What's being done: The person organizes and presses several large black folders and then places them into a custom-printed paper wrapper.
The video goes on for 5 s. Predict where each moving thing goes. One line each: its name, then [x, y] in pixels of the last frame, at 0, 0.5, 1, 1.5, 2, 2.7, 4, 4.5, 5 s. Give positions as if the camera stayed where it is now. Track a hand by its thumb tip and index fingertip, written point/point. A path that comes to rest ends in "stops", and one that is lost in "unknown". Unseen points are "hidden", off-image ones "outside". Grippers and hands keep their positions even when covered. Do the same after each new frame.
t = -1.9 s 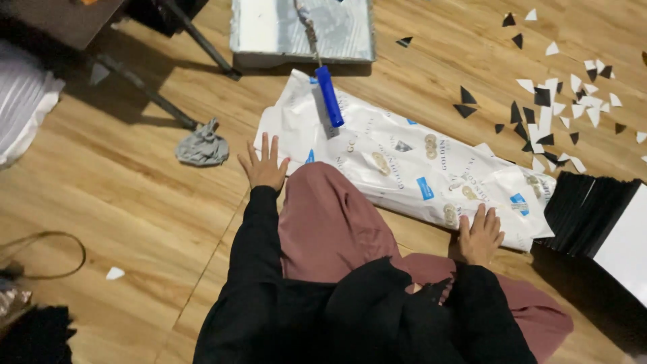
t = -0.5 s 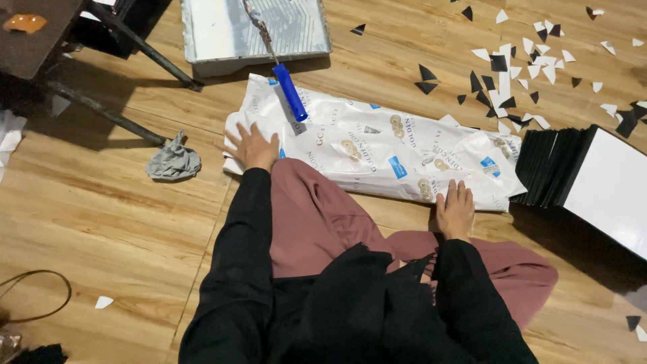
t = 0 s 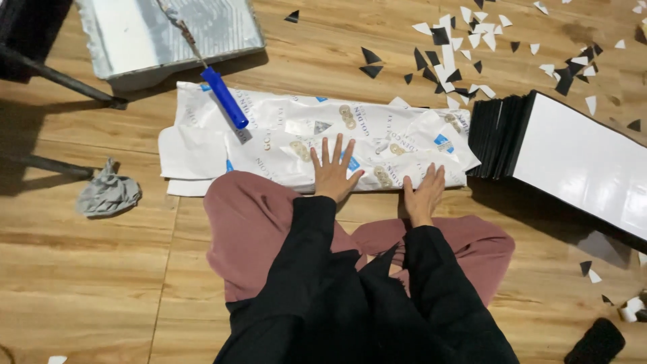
white printed paper wrapper: [318, 142] [325, 145] [419, 129] [394, 135] [374, 152] [368, 153] [362, 156] [370, 156] [375, 160]
left hand: [363, 171]/[352, 141] [354, 170]/[342, 143] [444, 174]/[446, 167] [317, 105]/[322, 127] [311, 165]/[299, 156] [380, 194]/[386, 145] [355, 202]/[353, 171] [354, 195]/[342, 173] [336, 200]/[331, 189]
right hand: [407, 177]/[432, 164] [432, 167]/[440, 167] [460, 163]/[466, 154] [352, 177]/[366, 148] [409, 185]/[424, 160] [407, 174]/[419, 155] [408, 199]/[421, 185] [417, 198]/[430, 185] [416, 197]/[437, 186]

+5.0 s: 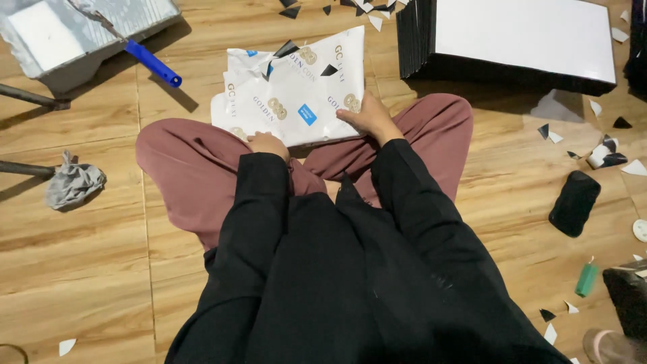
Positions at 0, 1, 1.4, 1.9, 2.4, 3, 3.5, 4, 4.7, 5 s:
white printed paper wrapper: [293, 93] [291, 93] [292, 89] [297, 108] [302, 108] [305, 100] [306, 104] [303, 105] stops
left hand: [274, 146]/[269, 139] [285, 143]/[276, 136] [290, 140]/[279, 125] [288, 141]/[303, 95] [295, 133]/[303, 97] [305, 138]/[284, 107] [301, 140]/[286, 109] [299, 141]/[284, 111] [306, 144]/[285, 108] [311, 141]/[286, 108]
right hand: [335, 112]/[357, 100] [335, 112]/[355, 100] [344, 99]/[362, 88] [355, 124]/[370, 120] [356, 109]/[371, 106] [359, 107]/[376, 98] [356, 127]/[378, 102] [363, 111]/[378, 103] [360, 112]/[376, 101] [360, 100]/[375, 95]

